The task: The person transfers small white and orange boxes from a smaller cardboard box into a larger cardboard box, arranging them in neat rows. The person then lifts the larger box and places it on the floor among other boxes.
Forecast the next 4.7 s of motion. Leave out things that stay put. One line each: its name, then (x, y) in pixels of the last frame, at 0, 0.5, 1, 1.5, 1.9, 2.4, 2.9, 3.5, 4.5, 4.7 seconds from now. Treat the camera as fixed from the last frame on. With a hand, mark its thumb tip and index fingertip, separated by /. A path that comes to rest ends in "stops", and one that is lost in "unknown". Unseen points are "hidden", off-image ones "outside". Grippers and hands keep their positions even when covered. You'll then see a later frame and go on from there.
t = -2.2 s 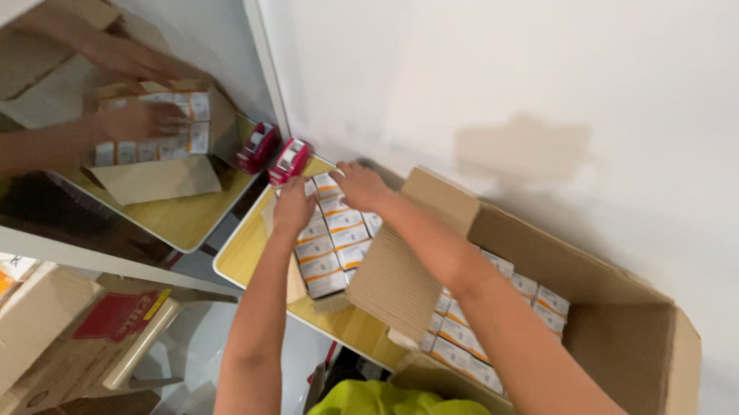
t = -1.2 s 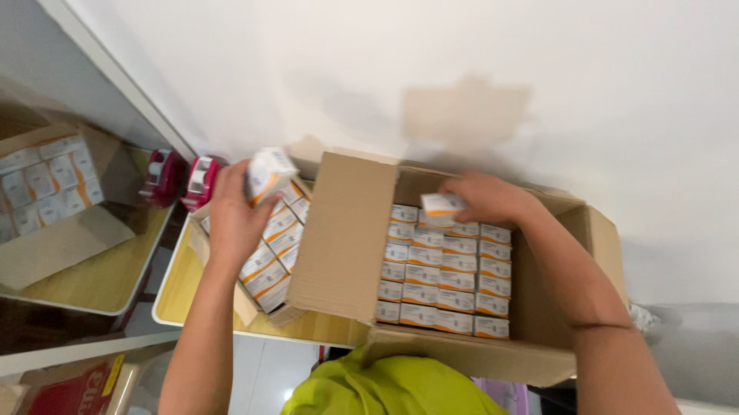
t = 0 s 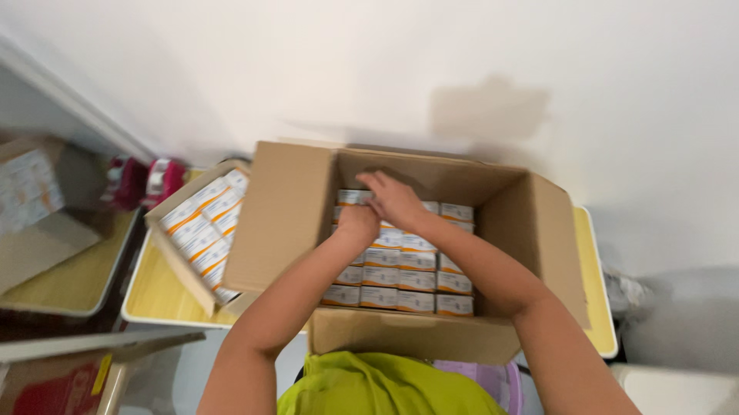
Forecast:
small white and orange box: hidden (221, 257) (217, 251) (378, 178) (424, 218) (415, 205) (421, 204) (427, 203) stops
small white and orange box: hidden (223, 310) (241, 299) (229, 301) (222, 282) (269, 227) (387, 221) (378, 237) (369, 240) (369, 240)
left hand: (369, 235)/(364, 222) (213, 277)/(206, 265) (244, 306)/(242, 288) (224, 294)/(220, 287) (230, 298)/(216, 274) (256, 227)/(260, 215) (378, 213)/(380, 205) (204, 241)/(202, 228) (214, 285)/(208, 276) (222, 292)/(208, 273)
right hand: (365, 197)/(359, 175) (223, 256)/(211, 253) (227, 261)/(197, 241) (370, 194)/(366, 159) (432, 229)/(423, 204) (416, 217)/(417, 200) (397, 237)/(388, 206) (385, 257)/(387, 223) (265, 275)/(255, 267) (267, 275)/(257, 269)

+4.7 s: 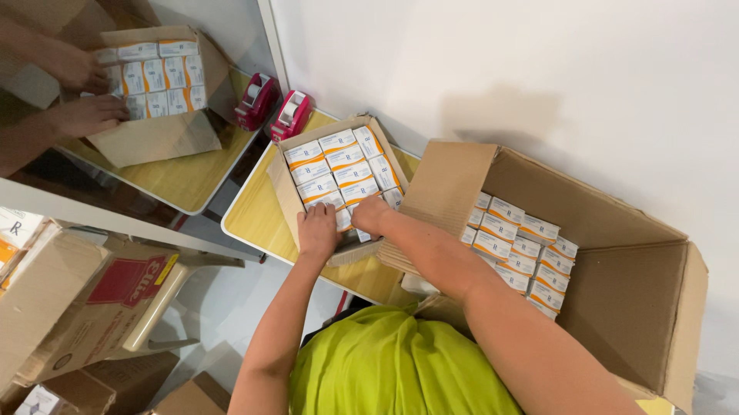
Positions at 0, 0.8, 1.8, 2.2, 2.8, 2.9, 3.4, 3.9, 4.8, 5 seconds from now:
small white and orange box: (339, 219) (332, 215) (315, 179) (455, 183) (585, 238) (578, 238) (570, 250) (596, 250) hidden hidden
small white and orange box: hidden (360, 219) (361, 168) (526, 172) (571, 253) (573, 250) hidden hidden hidden hidden
small white and orange box: (367, 142) (367, 142) (367, 142) (367, 142) (367, 142) (367, 142) (367, 142) (367, 142) (367, 142) (374, 167)
left hand: (336, 234)/(331, 213) (332, 231)/(322, 207) (326, 193)/(302, 180) (456, 203)/(443, 170) (571, 252)/(587, 221) (563, 252)/(583, 220) (563, 266)/(579, 234) (594, 199)/(594, 175) (379, 223)/(373, 203) (387, 226)/(386, 207)
right hand: (378, 235)/(370, 226) (371, 233)/(354, 212) (366, 185)/(366, 162) (549, 182)/(546, 152) (564, 254)/(574, 253) (578, 249)/(593, 251) (571, 256)/(575, 241) (577, 255)/(597, 249) (380, 168)/(367, 160) (384, 177)/(358, 156)

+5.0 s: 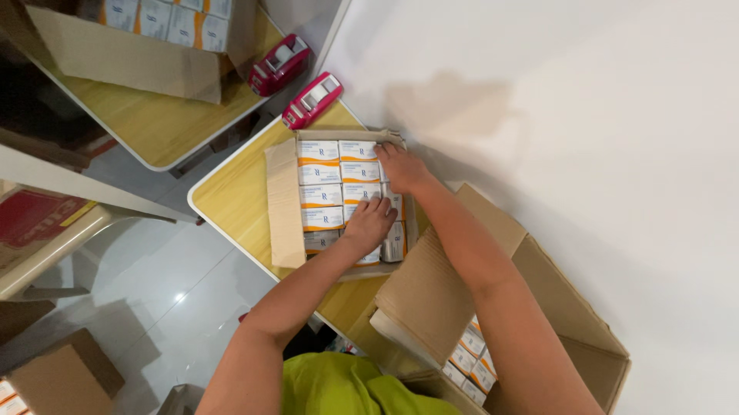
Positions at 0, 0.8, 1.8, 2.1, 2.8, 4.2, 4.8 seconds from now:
small white and orange box: (386, 165) (409, 152) (570, 355) (562, 330) (602, 340) stops
small white and orange box: (394, 241) (395, 244) (612, 357) (597, 327) (601, 292) hidden hidden
small white and orange box: hidden hidden hidden hidden hidden (363, 231) (335, 230)
left hand: (384, 234)/(392, 215) (389, 230)/(404, 226) (587, 356)/(617, 335) (575, 332)/(595, 311) (580, 303)/(599, 271) (367, 238)/(366, 224) (366, 261)/(369, 236)
right hand: (397, 181)/(379, 150) (415, 163)/(418, 137) (553, 337)/(557, 319) (530, 328)/(553, 309) (445, 303)/(451, 280) (467, 273)/(482, 267) (404, 261)/(404, 241)

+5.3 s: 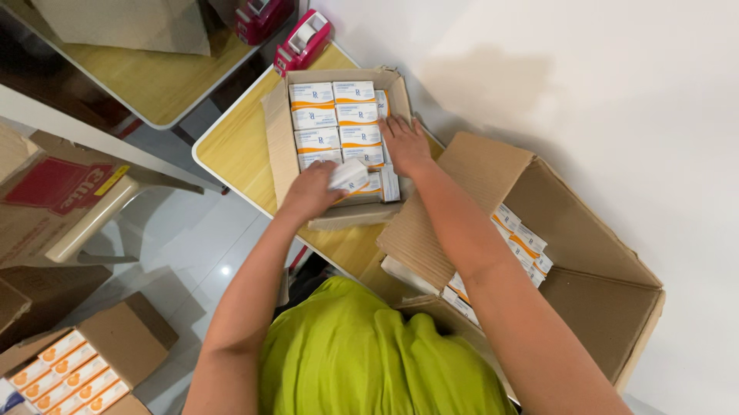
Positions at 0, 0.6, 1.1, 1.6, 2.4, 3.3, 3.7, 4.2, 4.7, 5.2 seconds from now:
small white and orange box: (389, 144) (588, 124) (529, 264) (560, 270) stops
small white and orange box: (348, 176) (445, 147) (548, 240) (540, 246) (439, 233) hidden hidden hidden hidden hidden
small white and orange box: (363, 157) (363, 157) (363, 157) (363, 157) hidden (357, 155) (373, 98) (508, 254) stops
small white and orange box: (320, 160) (320, 160) (320, 160) (320, 160) (320, 160) (322, 157) (341, 150) (442, 106) (554, 256) (520, 301)
left hand: (346, 195)/(335, 167) (442, 169)/(431, 131) (546, 254)/(536, 220) (536, 260)/(531, 225) (478, 198)/(484, 158) (325, 161)/(325, 150) (342, 166)/(331, 140) (427, 132)/(422, 83) (519, 270)/(550, 235) (542, 284)/(578, 236)
right hand: (401, 158)/(383, 119) (533, 140)/(586, 102) (491, 275)/(529, 269) (562, 249)/(579, 237) (420, 246)/(428, 227) (359, 156)/(354, 144) (365, 117)/(379, 70) (507, 279)/(505, 238) (535, 246)/(534, 227) (513, 318)/(525, 289)

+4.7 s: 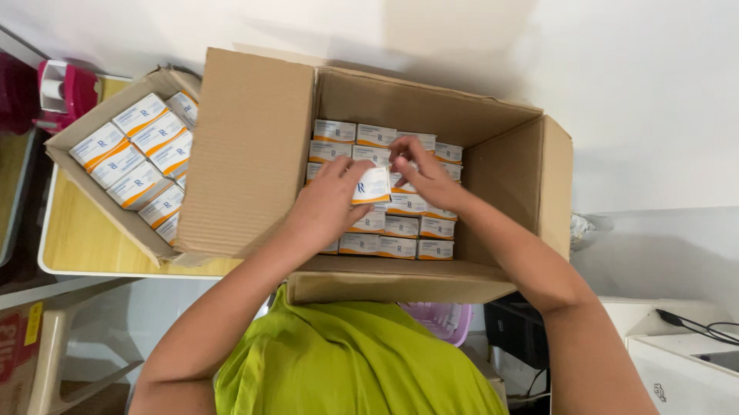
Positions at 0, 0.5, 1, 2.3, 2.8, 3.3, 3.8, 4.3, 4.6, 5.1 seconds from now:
small white and orange box: (369, 184) (420, 223) (407, 202) hidden hidden hidden (405, 208) stops
small white and orange box: (172, 153) (172, 153) hidden (195, 181) (87, 95) (365, 224) (319, 245) (330, 245) (321, 251) (323, 235)
small white and orange box: (135, 184) (135, 184) (135, 184) (154, 208) (157, 199) (116, 142) (309, 168) (352, 173) (346, 178) (370, 236)
left hand: (370, 209)/(371, 162) (385, 212)/(380, 151) (243, 172)/(209, 123) (171, 212)/(161, 201) (170, 212)/(145, 194) (155, 173)/(103, 136) (320, 197)/(299, 139) (360, 199)/(350, 144) (351, 203)/(341, 155) (358, 234)/(361, 180)
right hand: (388, 172)/(386, 152) (432, 239)/(427, 207) (414, 241)/(411, 205) (228, 194)/(190, 165) (134, 128)/(92, 66) (381, 242)/(361, 209) (328, 269)/(321, 250) (339, 264)/(324, 246) (342, 262)/(325, 250) (387, 229)/(385, 231)

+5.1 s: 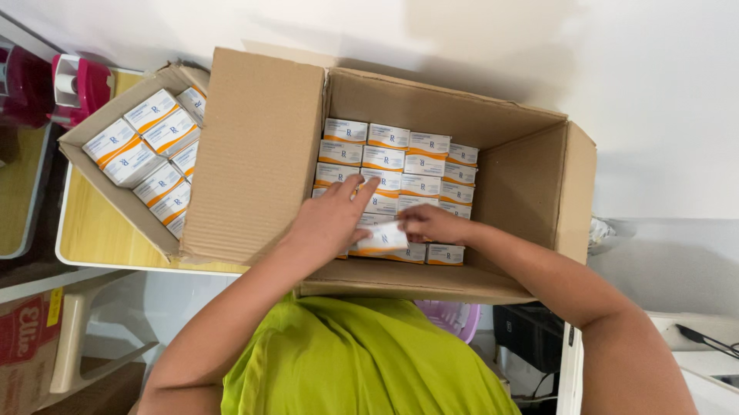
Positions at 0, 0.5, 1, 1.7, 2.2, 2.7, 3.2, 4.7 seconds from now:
small white and orange box: (333, 233) (335, 217) (335, 217) (335, 217) (335, 217) hidden hidden hidden
small white and orange box: (380, 236) (366, 226) hidden hidden (378, 217) hidden hidden hidden
small white and orange box: (169, 130) (169, 130) (147, 150) (117, 80) (431, 206) (433, 223) (433, 223) hidden
small white and orange box: (131, 163) (131, 163) (138, 172) (152, 155) (201, 116) (422, 192) (478, 169) (436, 130)
left hand: (368, 234)/(372, 179) (236, 174)/(218, 138) (163, 185)/(137, 165) (160, 163)/(121, 149) (205, 133)/(178, 86) (417, 216)/(428, 167) (440, 211)/(447, 155) (145, 162)/(120, 140)
right hand: (398, 229)/(395, 231) (383, 239)/(384, 228) (164, 157)/(145, 140) (133, 102)/(132, 63) (453, 224)/(430, 193) (442, 198)/(432, 182) (493, 183)/(490, 156) (163, 123)/(145, 116)

